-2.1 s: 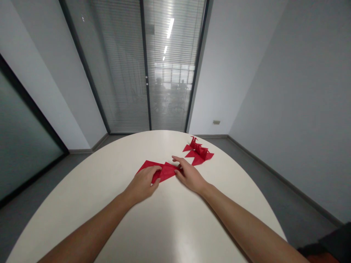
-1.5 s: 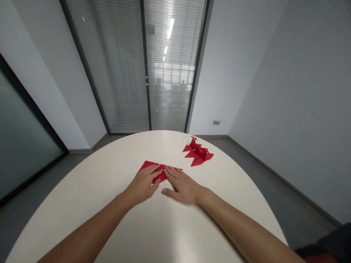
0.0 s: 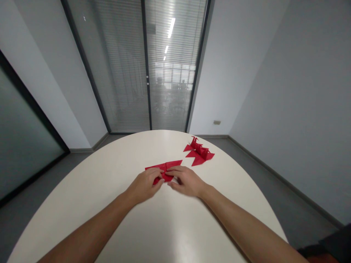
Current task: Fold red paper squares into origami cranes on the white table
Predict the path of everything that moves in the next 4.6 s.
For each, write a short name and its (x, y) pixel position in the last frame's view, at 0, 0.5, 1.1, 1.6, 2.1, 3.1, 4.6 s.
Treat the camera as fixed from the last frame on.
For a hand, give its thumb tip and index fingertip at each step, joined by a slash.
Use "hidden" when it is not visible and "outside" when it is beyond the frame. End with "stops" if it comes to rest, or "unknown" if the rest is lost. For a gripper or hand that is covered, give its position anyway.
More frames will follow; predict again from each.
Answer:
partly folded red paper square: (165, 171) (165, 167) (168, 168) (172, 178) (173, 180) (169, 176) (166, 178)
left hand: (162, 179)/(166, 178) (156, 172)/(159, 167) (154, 165)/(151, 159) (151, 169)/(157, 169) (151, 168)/(156, 170) (162, 183)/(169, 171) (162, 181)/(164, 169)
right hand: (170, 184)/(164, 175) (176, 166)/(171, 166) (179, 158)/(176, 157) (178, 165)/(173, 165) (173, 167)/(172, 165) (165, 185)/(167, 167) (166, 187)/(169, 166)

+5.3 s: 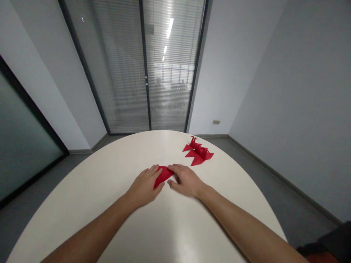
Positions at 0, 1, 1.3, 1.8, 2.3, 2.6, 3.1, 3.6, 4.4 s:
partly folded red paper square: (164, 175) (166, 173) (166, 173) (164, 176) (164, 178) (162, 177) (164, 177) (168, 181) (166, 174)
left hand: (163, 183)/(163, 170) (157, 178)/(164, 170) (156, 176)/(162, 167) (154, 170)/(158, 160) (153, 170)/(157, 162) (148, 175)/(156, 163) (161, 177)/(164, 165) (163, 187)/(174, 177) (164, 183)/(170, 178)
right hand: (170, 182)/(166, 168) (174, 173)/(171, 167) (176, 171)/(171, 165) (175, 168)/(172, 157) (174, 174)/(166, 165) (171, 180)/(164, 169) (167, 187)/(163, 173) (173, 174)/(166, 169) (173, 176)/(167, 168)

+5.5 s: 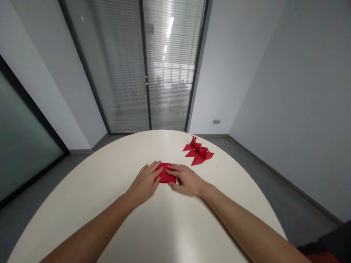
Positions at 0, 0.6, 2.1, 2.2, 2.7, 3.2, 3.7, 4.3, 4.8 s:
left hand: (158, 177)/(164, 169) (161, 177)/(164, 169) (163, 180)/(161, 168) (162, 179)/(162, 169) (161, 179)/(162, 174) (158, 175)/(161, 174) (158, 179)/(165, 177) (158, 182)/(166, 184) (158, 182)/(168, 176)
right hand: (170, 183)/(165, 172) (169, 184)/(165, 176) (168, 185)/(164, 176) (169, 183)/(165, 175) (171, 175)/(171, 176) (174, 173)/(170, 165) (176, 171)/(172, 165) (170, 177)/(167, 173) (170, 184)/(166, 170)

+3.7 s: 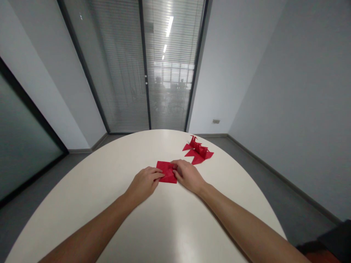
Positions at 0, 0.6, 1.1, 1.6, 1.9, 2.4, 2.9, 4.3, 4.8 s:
left hand: (158, 179)/(165, 176) (157, 182)/(165, 184) (158, 181)/(167, 176) (161, 185)/(167, 175) (161, 185)/(167, 176) (163, 183)/(167, 173) (161, 183)/(164, 175) (156, 176)/(162, 169) (154, 177)/(163, 175)
right hand: (176, 171)/(171, 164) (170, 176)/(166, 173) (169, 183)/(165, 170) (168, 184)/(163, 171) (168, 184)/(165, 170) (168, 185)/(164, 177) (169, 181)/(167, 179) (174, 174)/(168, 174) (172, 178)/(167, 178)

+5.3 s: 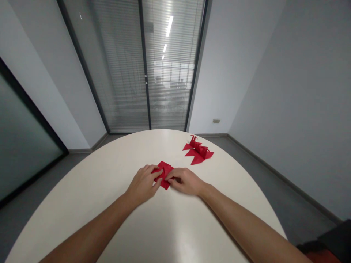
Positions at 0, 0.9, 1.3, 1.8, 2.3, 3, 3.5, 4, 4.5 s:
left hand: (160, 178)/(164, 174) (165, 186)/(167, 172) (162, 181)/(165, 171) (162, 177)/(164, 170) (161, 177)/(164, 168) (162, 176)/(162, 164) (161, 174)/(162, 165) (156, 175)/(161, 169) (155, 172)/(157, 173)
right hand: (171, 181)/(164, 183) (169, 185)/(165, 172) (170, 179)/(166, 171) (171, 177)/(167, 169) (172, 175)/(167, 169) (173, 174)/(167, 164) (171, 172)/(170, 169) (177, 177)/(172, 175) (176, 174)/(174, 170)

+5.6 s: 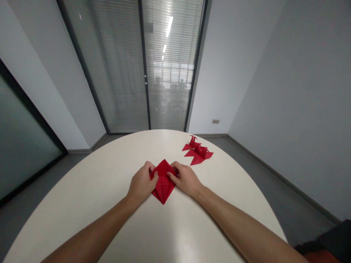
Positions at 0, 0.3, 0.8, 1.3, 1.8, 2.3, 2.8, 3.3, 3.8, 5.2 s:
partly folded red paper square: (163, 181) (164, 181) (165, 179) (165, 183) (163, 187) (163, 189) (164, 191) (163, 184) (168, 187) (163, 191)
left hand: (154, 172)/(153, 173) (154, 166)/(154, 174) (154, 169)/(157, 168) (160, 172)/(162, 167) (159, 173)/(161, 173) (159, 173)/(161, 177) (160, 174)/(162, 176) (156, 171)/(157, 172) (160, 174)/(160, 174) (156, 164)/(156, 166)
right hand: (170, 173)/(170, 173) (172, 173)/(169, 166) (174, 170)/(171, 162) (173, 172)/(169, 164) (175, 166)/(167, 159) (177, 164)/(173, 165) (172, 166)/(172, 160) (167, 176)/(170, 157) (170, 171)/(168, 171) (167, 175)/(165, 171)

